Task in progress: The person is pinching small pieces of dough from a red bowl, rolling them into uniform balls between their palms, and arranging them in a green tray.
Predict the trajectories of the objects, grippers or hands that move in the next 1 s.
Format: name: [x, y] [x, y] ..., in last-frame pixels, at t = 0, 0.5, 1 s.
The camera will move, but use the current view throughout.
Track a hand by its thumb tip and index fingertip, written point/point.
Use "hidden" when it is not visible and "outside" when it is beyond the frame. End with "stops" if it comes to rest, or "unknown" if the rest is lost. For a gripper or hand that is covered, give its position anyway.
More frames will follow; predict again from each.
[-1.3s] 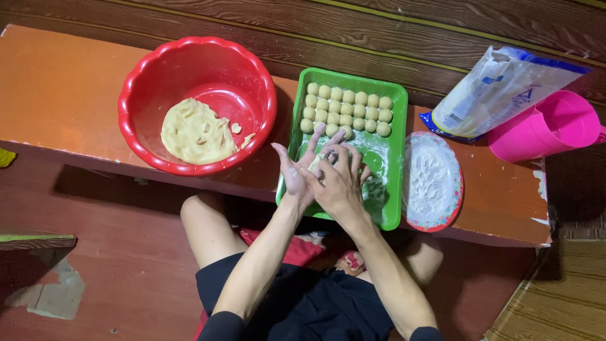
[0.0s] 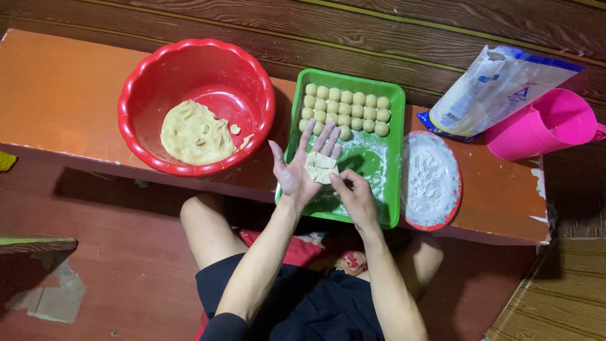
right hand: [330, 177]/[333, 189] [322, 171]/[337, 175] [330, 162]/[338, 174]

